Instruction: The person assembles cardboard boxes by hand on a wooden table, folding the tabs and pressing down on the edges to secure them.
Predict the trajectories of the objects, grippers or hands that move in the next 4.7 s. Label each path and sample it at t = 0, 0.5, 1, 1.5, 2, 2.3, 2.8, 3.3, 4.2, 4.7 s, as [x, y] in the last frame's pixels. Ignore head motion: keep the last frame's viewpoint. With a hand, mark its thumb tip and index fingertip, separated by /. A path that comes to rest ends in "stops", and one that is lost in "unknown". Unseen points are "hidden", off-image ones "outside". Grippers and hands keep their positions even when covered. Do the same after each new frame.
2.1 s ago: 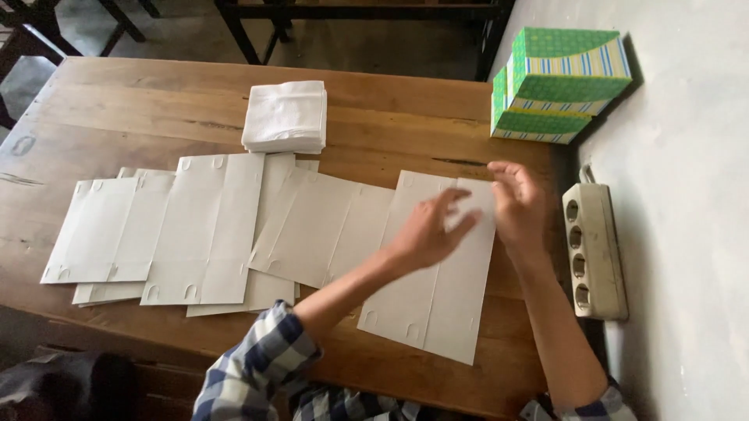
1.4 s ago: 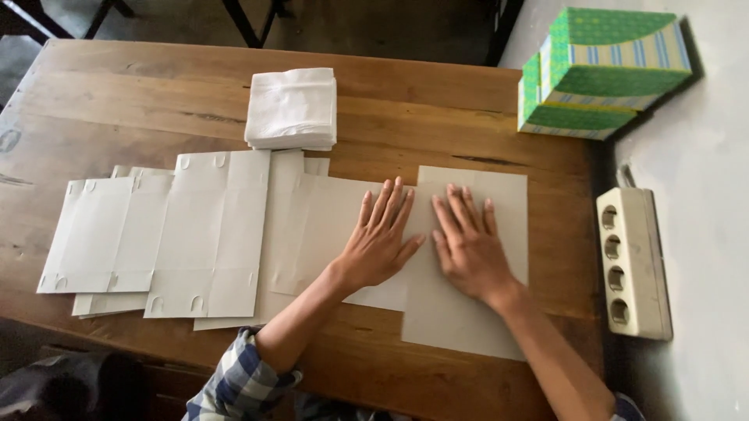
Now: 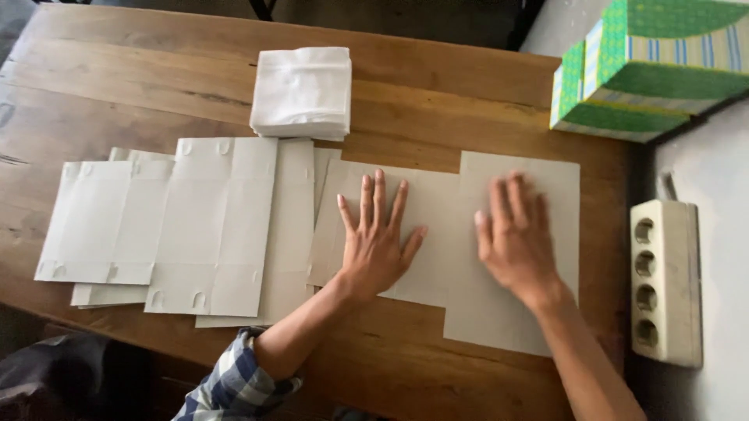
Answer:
cardboard box blank, green print on one side: [449, 242] [451, 243] [447, 238] [475, 244] [493, 255] [467, 276] [405, 262] [400, 285] stops
left hand: [424, 232]/[405, 182] [420, 229]/[402, 181] [419, 226]/[409, 181] [406, 226]/[391, 172] [408, 259]/[379, 257] [441, 361]/[445, 352] [448, 351]/[437, 322] [487, 405]/[484, 398] [497, 341]/[506, 300] [484, 338]/[511, 301]
right hand: [477, 217]/[493, 180] [530, 228]/[571, 198] [551, 215]/[579, 188] [585, 202]/[606, 188] [600, 162]/[607, 144] [398, 227]/[395, 189] [543, 343]/[557, 318] [530, 330]/[535, 313] [515, 350]/[512, 302] [496, 341]/[501, 301]

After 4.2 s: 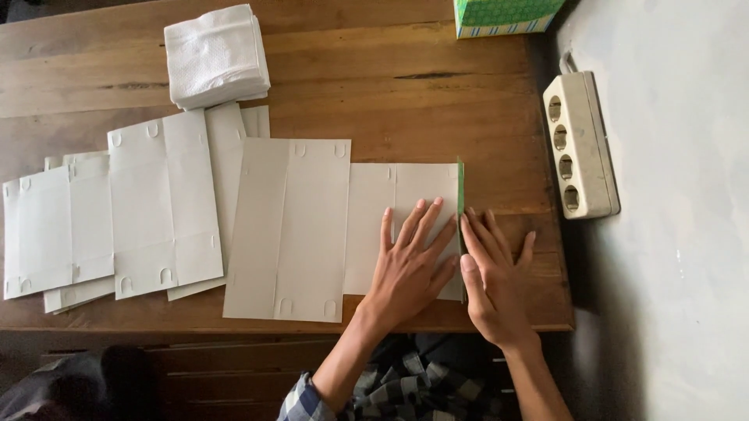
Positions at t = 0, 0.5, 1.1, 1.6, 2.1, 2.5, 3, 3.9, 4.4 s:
left hand: [455, 257]/[455, 218] [444, 258]/[459, 217] [466, 281]/[455, 211] [458, 275]/[450, 209] [452, 272]/[441, 203] [453, 276]/[436, 213] [455, 274]/[438, 180] [454, 277]/[441, 178] [452, 278]/[441, 188]
right hand: [465, 257]/[459, 217] [453, 257]/[450, 220] [463, 248]/[481, 210] [460, 258]/[489, 217] [451, 193]/[483, 157] [453, 161]/[484, 128] [463, 246]/[495, 202] [456, 171]/[490, 138] [460, 237]/[494, 204]

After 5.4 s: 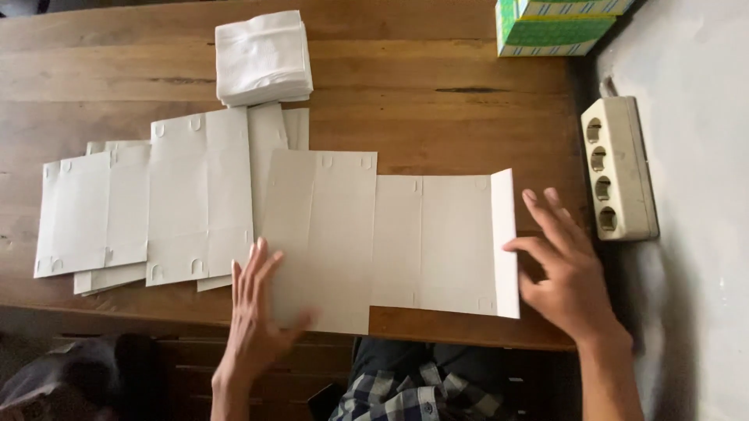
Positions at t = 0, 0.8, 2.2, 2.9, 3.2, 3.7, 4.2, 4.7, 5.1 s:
cardboard box blank, green print on one side: [374, 242] [363, 224] stops
left hand: [314, 311]/[281, 254] [193, 211]/[107, 200] [474, 281]/[479, 227] [477, 270]/[473, 202] [476, 275]/[476, 199] [474, 285]/[472, 199] [475, 288]/[469, 199] stops
right hand: [521, 256]/[510, 252] [556, 240]/[558, 232] [495, 227]/[478, 209] [488, 233]/[480, 204] [479, 249]/[499, 241] [477, 257]/[508, 266] [475, 216]/[506, 218] [477, 191]/[505, 190] [479, 236]/[508, 235]

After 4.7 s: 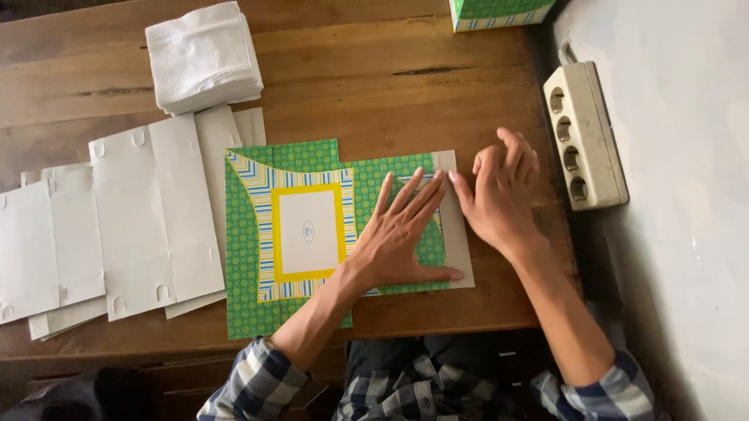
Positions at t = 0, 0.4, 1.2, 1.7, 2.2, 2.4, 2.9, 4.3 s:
cardboard box blank, green print on one side: [343, 232] [344, 229] [345, 228] [343, 229] [342, 228] [340, 227] [342, 229] [370, 256]
left hand: [462, 283]/[445, 185] [461, 282]/[446, 184] [462, 280]/[446, 184] [461, 280]/[446, 184] [458, 282]/[443, 185] [458, 280]/[443, 184] [459, 277]/[446, 182] [496, 353]/[373, 271]
right hand: [453, 176]/[481, 173] [459, 223]/[489, 220] [459, 236]/[493, 232] [454, 186]/[484, 177] [453, 196]/[486, 186] [455, 230]/[492, 218] [463, 252]/[494, 240] [513, 291]/[518, 230]

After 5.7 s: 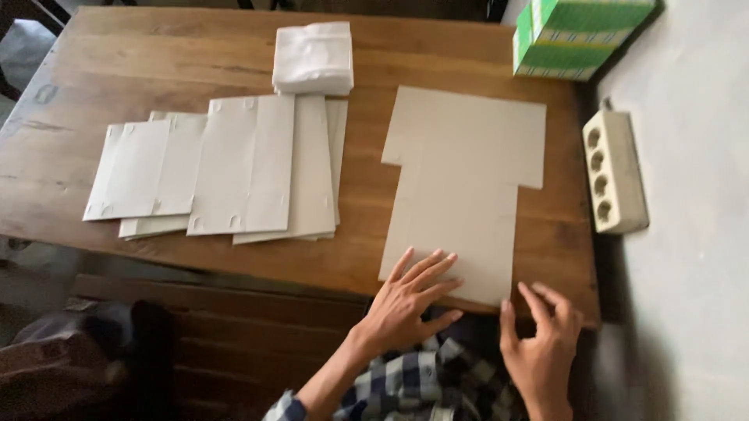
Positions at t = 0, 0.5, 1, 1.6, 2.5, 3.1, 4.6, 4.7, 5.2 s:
left hand: [459, 314]/[463, 282] [472, 307]/[466, 279] [477, 298]/[467, 282] [478, 296]/[477, 273] [484, 331]/[482, 273] [483, 329]/[490, 284] [485, 321]/[489, 296] stops
right hand: [507, 303]/[520, 285] [507, 305]/[512, 285] [510, 301]/[510, 283] [511, 295]/[509, 279] [501, 308]/[497, 290] [505, 295]/[517, 272] [497, 287]/[508, 260] stops

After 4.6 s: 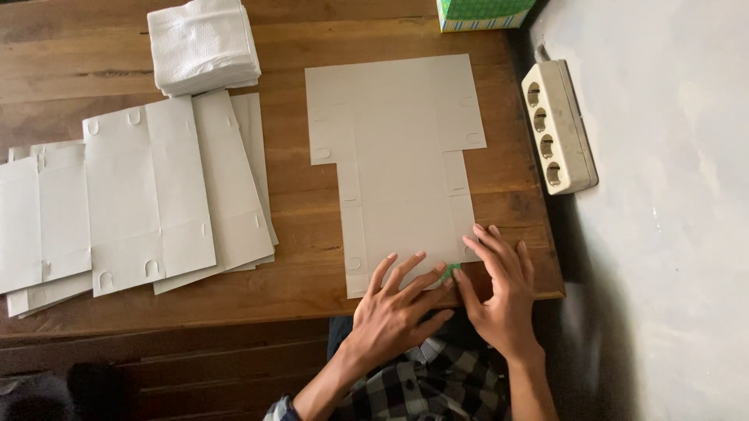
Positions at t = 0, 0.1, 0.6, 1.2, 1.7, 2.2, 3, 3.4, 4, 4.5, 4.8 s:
left hand: [451, 310]/[451, 283] [452, 310]/[450, 282] [452, 310]/[451, 282] [452, 309]/[453, 281] [450, 308]/[452, 282] [452, 316]/[450, 279] [383, 313]/[354, 283] [403, 327]/[380, 289] [385, 288]/[369, 262] [386, 279]/[370, 252] [387, 292]/[376, 255]
right hand: [457, 271]/[464, 240] [458, 266]/[465, 240] [456, 264]/[461, 242] [458, 270]/[465, 241] [458, 266]/[460, 241] [457, 267]/[460, 247] [446, 279]/[424, 274] [432, 271]/[423, 269] [399, 277]/[424, 270] stops

